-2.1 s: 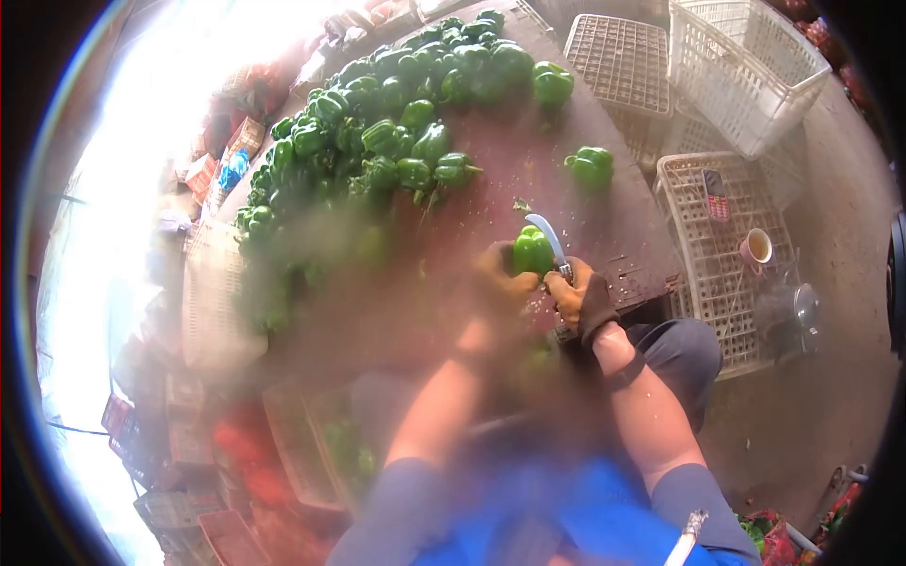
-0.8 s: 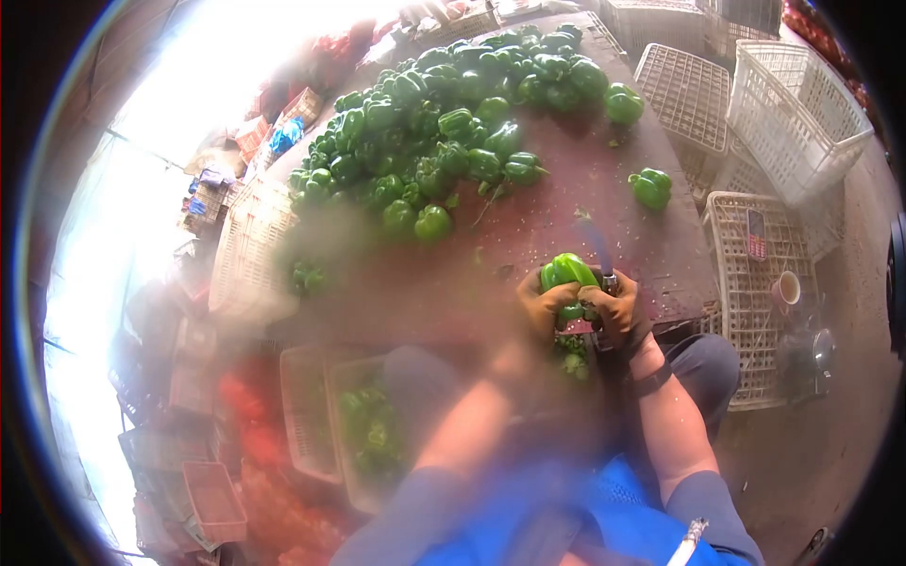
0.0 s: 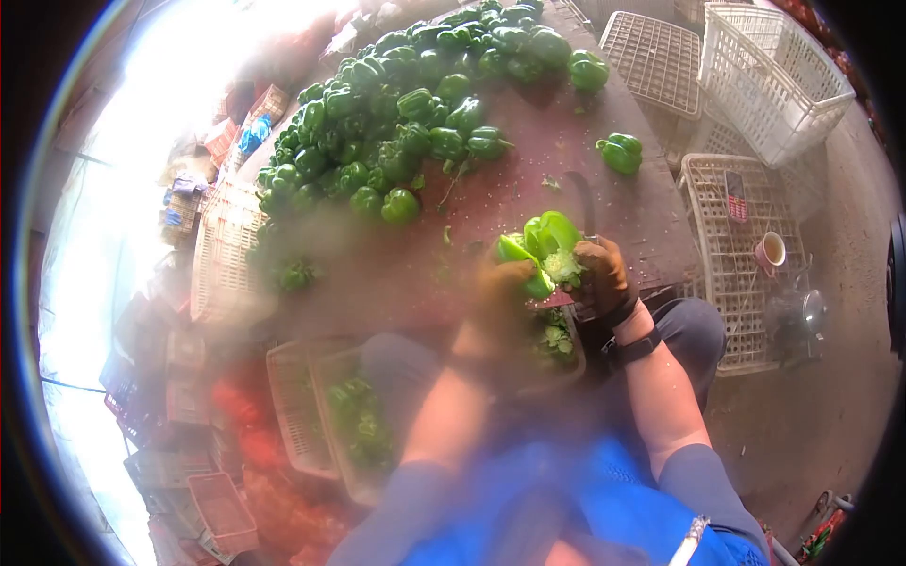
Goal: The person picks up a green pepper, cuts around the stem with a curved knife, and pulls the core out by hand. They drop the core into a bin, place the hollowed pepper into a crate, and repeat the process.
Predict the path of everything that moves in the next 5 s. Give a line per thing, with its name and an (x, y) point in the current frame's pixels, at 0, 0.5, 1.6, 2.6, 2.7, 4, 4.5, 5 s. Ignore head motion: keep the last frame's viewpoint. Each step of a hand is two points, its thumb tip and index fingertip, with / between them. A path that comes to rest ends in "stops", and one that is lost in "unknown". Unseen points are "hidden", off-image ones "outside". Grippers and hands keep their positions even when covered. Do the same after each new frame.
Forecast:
curved knife: (586, 212) (564, 225) (534, 229) (531, 250) (539, 233) (557, 231) (552, 250) (557, 220)
green bell pepper: (541, 252) (537, 265) (523, 277) hidden hidden hidden hidden hidden
green bell pepper: (620, 153) (620, 153) (620, 153) (620, 153) (620, 153) (538, 231) (525, 225) (540, 244)
left hand: (528, 267)/(540, 234) (548, 288)/(529, 239) (533, 285)/(506, 263) (329, 352)/(321, 339) (365, 300)/(359, 283) (551, 243)/(530, 226) (527, 221)/(516, 222) (536, 250)/(540, 239)
right hand: (578, 244)/(567, 251) (545, 260)/(545, 245) (541, 275)/(531, 255) (534, 281)/(532, 269) (541, 263)/(540, 253) (562, 251)/(562, 238) (554, 269)/(559, 262) (540, 259)/(540, 242)

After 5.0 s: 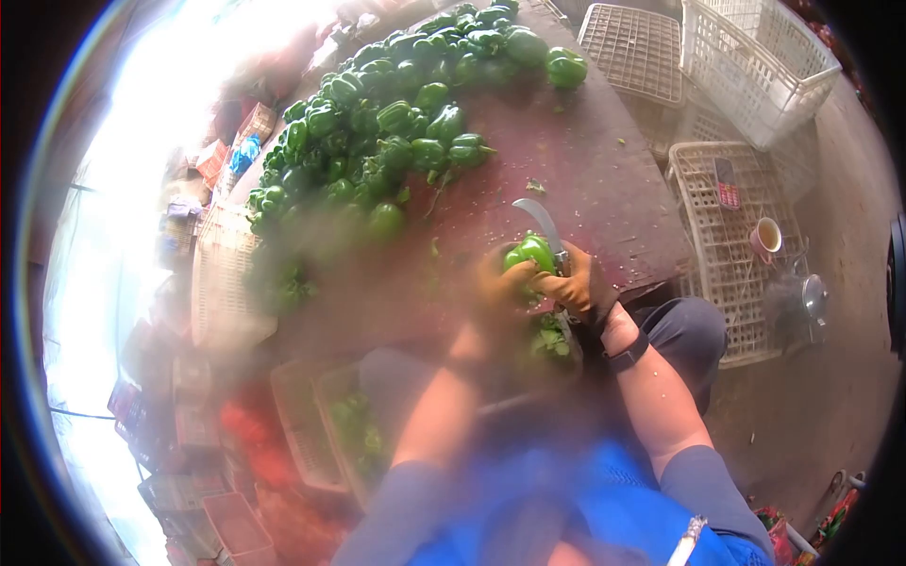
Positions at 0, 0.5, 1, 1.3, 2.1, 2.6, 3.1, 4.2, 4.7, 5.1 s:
curved knife: (549, 231) (569, 218) (559, 223) (544, 231) (533, 248) (526, 239) (502, 269) (470, 332) (474, 280) (485, 248)
green bell pepper: (531, 258) (530, 262) (523, 271) (518, 282) (501, 294) (505, 291) (355, 347) (365, 444) hidden hidden
left hand: (527, 264)/(531, 250) (519, 265)/(528, 255) (512, 279)/(522, 266) (512, 294)/(515, 264) (499, 280)/(510, 265) (499, 282)/(499, 269) (359, 333)/(356, 321) (391, 439)/(378, 438) (365, 429)/(366, 430) (390, 232)/(361, 222)
right hand: (531, 274)/(531, 255) (542, 265)/(536, 258) (541, 268)/(537, 267) (540, 278)/(534, 274) (526, 293)/(510, 263) (522, 287)/(517, 261) (513, 314)/(502, 294) (484, 355)/(482, 344) (481, 313)/(482, 298) (490, 281)/(491, 267)

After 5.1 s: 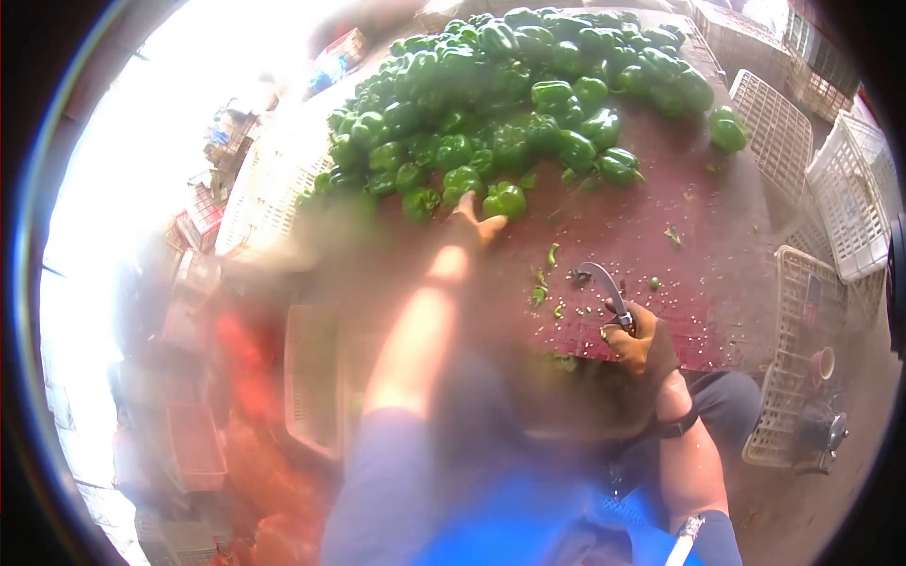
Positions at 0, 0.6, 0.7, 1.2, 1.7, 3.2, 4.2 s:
curved knife: (613, 293) (639, 319) (645, 288) (680, 297) (638, 360) (620, 346) (672, 347)
green bell pepper: (505, 201) (598, 297) (616, 321) (643, 334) (618, 349) (609, 391) (634, 366)
left hand: (500, 221)/(466, 195) (601, 326)/(596, 264) (623, 357)/(616, 285) (661, 358)/(639, 300) (640, 379)/(623, 322) (622, 412)/(615, 367) (644, 394)/(632, 336)
right hand: (609, 330)/(609, 313) (633, 312)/(627, 300) (631, 312)/(622, 301) (670, 332)/(661, 318) (649, 372)/(648, 356) (646, 360)/(647, 351) (663, 363)/(650, 338)

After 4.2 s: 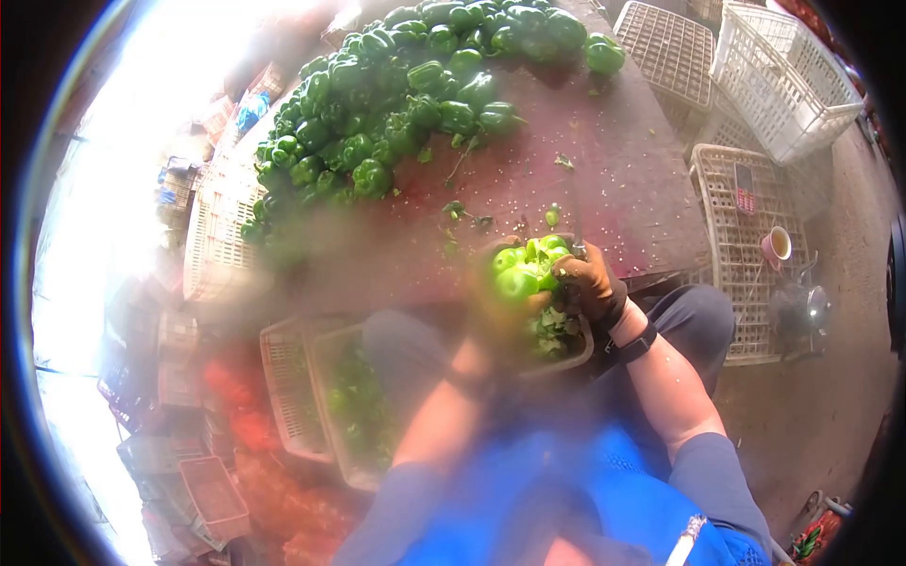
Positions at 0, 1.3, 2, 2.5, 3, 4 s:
curved knife: (563, 243) (535, 236) (570, 222) (557, 219) (540, 230) (523, 225)
green bell pepper: (528, 270) (526, 274) (528, 245) (530, 262) (525, 271) (522, 257)
left hand: (549, 295)/(514, 242) (502, 272)/(502, 230) (517, 250)/(503, 233) (524, 282)/(532, 254) (524, 290)/(532, 263) (520, 264)/(526, 253)
right hand: (556, 259)/(541, 243) (578, 248)/(525, 239) (537, 252)/(538, 234) (543, 270)/(537, 259) (527, 282)/(525, 268) (526, 254)/(527, 241)

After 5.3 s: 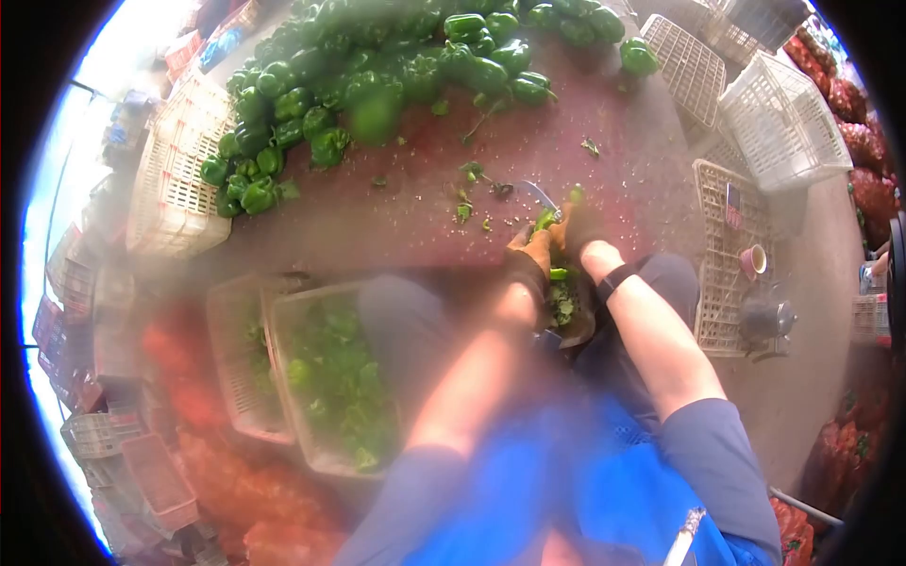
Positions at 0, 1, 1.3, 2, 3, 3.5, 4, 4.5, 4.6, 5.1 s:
curved knife: (546, 200) (585, 184) (613, 186) (587, 182) hidden hidden hidden hidden hidden hidden
left hand: (542, 234)/(541, 225) (546, 244)/(548, 237) (524, 245)/(529, 234) (305, 380)/(297, 369) (559, 259)/(572, 259) (411, 236)/(399, 224) (374, 247)/(366, 236) (399, 249)/(395, 231) (406, 250)/(406, 235) (599, 351)/(607, 291)
right hand: (549, 225)/(560, 218) (575, 210)/(574, 205) (597, 218)/(586, 218) (579, 230)/(567, 216) (574, 245)/(570, 224) (559, 270)/(551, 247) (555, 264)/(548, 247) (571, 252)/(564, 234) (571, 251)/(565, 232) (575, 242)/(568, 223)

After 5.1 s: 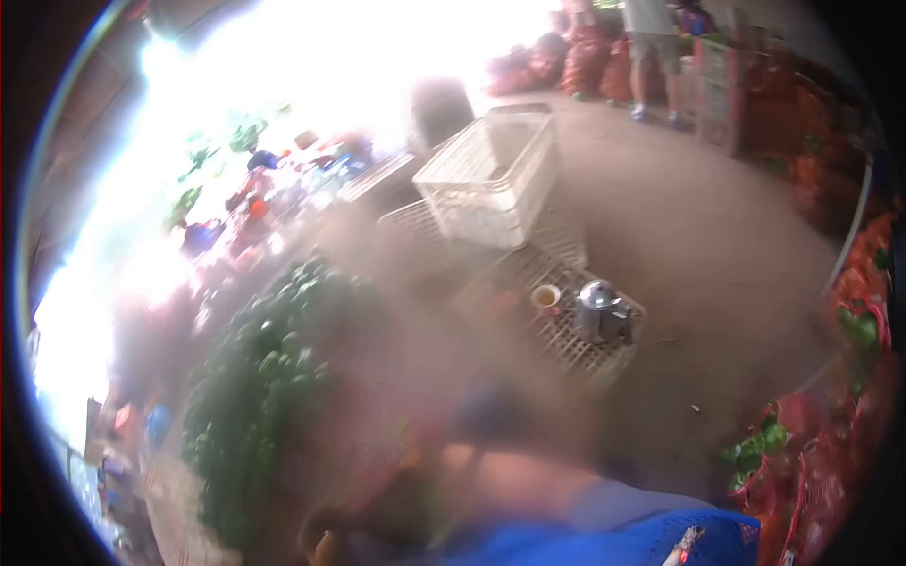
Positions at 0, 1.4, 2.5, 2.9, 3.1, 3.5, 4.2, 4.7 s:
curved knife: hidden hidden (379, 447) (381, 444) (382, 443) (384, 420) (389, 381) (369, 263)
cigarette: (681, 546) (585, 439) (656, 454) (658, 464) (651, 465) (612, 465) (438, 486) (438, 486)
left hand: (329, 532)/(328, 502) (380, 485)/(476, 429) (608, 512)/(647, 435) (617, 490)/(649, 445) (594, 512)/(650, 441) (451, 509)/(554, 466) (334, 432)/(380, 411) (328, 435)/(336, 430)
right hand: (404, 461)/(398, 451) (391, 466)/(388, 460) (407, 461)/(400, 456) (411, 457)/(403, 451) (410, 453)/(403, 445) (403, 456)/(399, 449) (394, 410)/(394, 407) (369, 280)/(375, 276)

